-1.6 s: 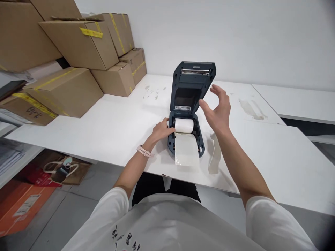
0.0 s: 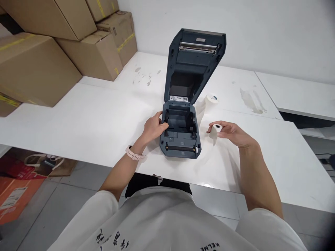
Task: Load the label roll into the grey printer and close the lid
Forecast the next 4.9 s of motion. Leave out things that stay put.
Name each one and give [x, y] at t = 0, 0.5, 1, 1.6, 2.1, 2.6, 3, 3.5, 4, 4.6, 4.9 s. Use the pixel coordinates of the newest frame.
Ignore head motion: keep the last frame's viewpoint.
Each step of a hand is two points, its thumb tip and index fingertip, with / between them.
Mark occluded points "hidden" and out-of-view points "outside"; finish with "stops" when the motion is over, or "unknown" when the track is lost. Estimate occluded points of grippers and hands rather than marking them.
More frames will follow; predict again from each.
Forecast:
grey label printer: [181, 108] [180, 106] [179, 106] [179, 106] [179, 106] [180, 107] [181, 108] [183, 128] [182, 127] [183, 127] [184, 129]
small narrow label roll: [216, 129] [175, 124] [174, 124] [176, 125] stops
left hand: [164, 125]/[166, 114] [166, 125]/[166, 114] [168, 125]/[166, 114] [170, 124]/[166, 113] [172, 123]/[166, 113] [173, 122]/[166, 113] [169, 117]/[161, 110] [175, 135]/[164, 118] [164, 145]/[160, 141] [170, 156]/[169, 172] [144, 109]/[153, 126]
right hand: [217, 135]/[210, 128] [176, 124]/[171, 120] [180, 148]/[174, 141] [181, 148]/[177, 145] [183, 149]/[178, 146] [206, 132]/[204, 118] [256, 17]/[206, 40] [195, 144]/[212, 125] [194, 143]/[203, 129] [183, 144]/[183, 136] [189, 153]/[191, 132]

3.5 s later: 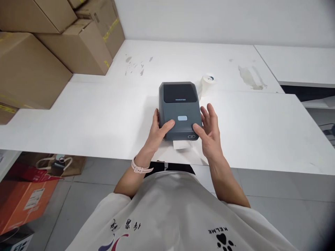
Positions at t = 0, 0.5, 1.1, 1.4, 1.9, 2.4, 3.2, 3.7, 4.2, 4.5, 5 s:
grey label printer: [180, 112] [180, 111] [180, 110] [181, 111] [178, 93] [177, 91] [176, 92] [176, 90] [177, 88] [175, 88] [175, 90]
wide white label roll: [207, 83] [207, 83] [207, 83] [207, 83] [207, 83] [207, 83] [207, 83] [210, 80] [175, 104] stops
small narrow label roll: [176, 110] [176, 110] [176, 110] [176, 110] [176, 110] [176, 110] [215, 104] stops
left hand: [173, 119]/[161, 105] [163, 130]/[159, 128] [171, 140]/[172, 155] [137, 94]/[149, 112] [172, 107]/[161, 91] [168, 111]/[159, 89] [169, 111]/[158, 87] [169, 110]/[157, 88] [169, 109]/[158, 88] [169, 110]/[159, 89] [166, 111]/[161, 90]
right hand: [194, 125]/[209, 104] [193, 125]/[202, 111] [182, 127]/[181, 119] [188, 134]/[188, 113] outside [173, 93]/[171, 98] [216, 107]/[215, 99] [204, 83]/[204, 78] [174, 114]/[168, 102] [171, 111]/[166, 100] [171, 149]/[168, 121]

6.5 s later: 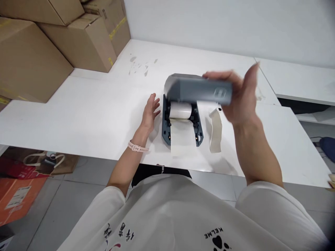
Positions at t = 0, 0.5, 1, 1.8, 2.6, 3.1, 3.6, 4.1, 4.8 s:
grey label printer: [184, 103] [185, 115] [185, 116] [184, 116] [187, 113] [180, 94] stops
wide white label roll: [181, 110] [181, 110] [181, 110] [181, 110] [181, 110] [181, 110] [178, 111] [220, 90] [209, 99]
left hand: [152, 95]/[157, 91] [173, 124]/[168, 110] [169, 129]/[160, 120] [162, 142]/[164, 141] [167, 131]/[163, 109] [170, 116]/[159, 95] [169, 117]/[165, 94] stops
right hand: [248, 66]/[207, 81] [194, 126]/[188, 120] [193, 129]/[190, 118] [187, 121]/[199, 98] [221, 115]/[208, 102] [197, 66]/[206, 45] [176, 121]/[168, 101] [213, 100]/[219, 79] [221, 115]/[219, 114]

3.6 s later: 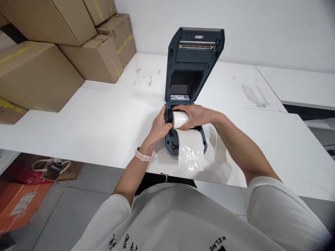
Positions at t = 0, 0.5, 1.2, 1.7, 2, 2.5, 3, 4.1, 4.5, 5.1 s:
grey label printer: [183, 103] [183, 105] [183, 105] [184, 106] [184, 106] [184, 104] [183, 104] [185, 106] [186, 127] [187, 127]
wide white label roll: [181, 119] [223, 99] [212, 107] stops
small narrow label roll: [219, 139] [219, 139] [219, 139] [219, 139] [206, 153] [182, 118] [181, 124] stops
right hand: [179, 129]/[171, 109] [216, 108]/[221, 88] [225, 123]/[223, 122] [217, 148]/[215, 138] [203, 153]/[198, 150] [179, 120]/[174, 114] [183, 146]/[178, 140] [249, 25]/[210, 34] [197, 137]/[188, 128] [200, 139]/[192, 135]

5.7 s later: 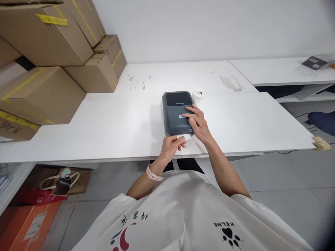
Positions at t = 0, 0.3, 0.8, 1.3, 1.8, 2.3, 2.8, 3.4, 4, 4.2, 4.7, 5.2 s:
grey label printer: [178, 113] [176, 112] [176, 111] [182, 106] [179, 99] [177, 99] stops
wide white label roll: [198, 97] [198, 97] [198, 97] [198, 97] [198, 97] [198, 97] [198, 97] [205, 83] [176, 109] stops
small narrow label roll: [177, 112] [177, 112] [177, 112] [177, 112] [177, 112] [186, 107] [211, 115] stops
left hand: [186, 136]/[184, 145] [185, 136]/[181, 147] [184, 138]/[183, 148] [167, 122]/[163, 115] [172, 112]/[164, 102] [166, 116]/[162, 101] [167, 116]/[162, 101] [167, 116]/[162, 101] stops
right hand: [190, 119]/[182, 116] [183, 123]/[180, 116] [183, 124]/[182, 115] [204, 109]/[204, 93] [182, 91]/[177, 91] [189, 112]/[183, 107] [213, 114]/[209, 108] [201, 85]/[195, 86] [175, 115]/[170, 105] [178, 118]/[172, 115] [178, 124]/[172, 120] [177, 128]/[171, 121]

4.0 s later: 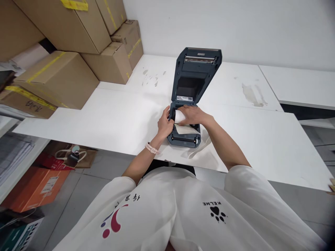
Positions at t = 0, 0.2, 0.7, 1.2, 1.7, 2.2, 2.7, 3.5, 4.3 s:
grey label printer: [186, 105] [185, 105] [186, 105] [185, 104] [186, 106] [189, 113] [186, 122] stops
left hand: [171, 122]/[170, 106] [171, 122]/[170, 106] [171, 121]/[172, 107] [171, 121]/[172, 108] [173, 120]/[172, 109] [169, 121]/[166, 117] [181, 131]/[173, 123] [180, 135]/[171, 127] [185, 147]/[183, 155]
right hand: [180, 123]/[178, 111] [181, 129]/[177, 123] [180, 135]/[175, 128] [178, 139]/[174, 130] [216, 83]/[224, 69] [234, 97]/[208, 94] [190, 134]/[203, 118] [190, 135]/[196, 120] [186, 126]/[200, 113]

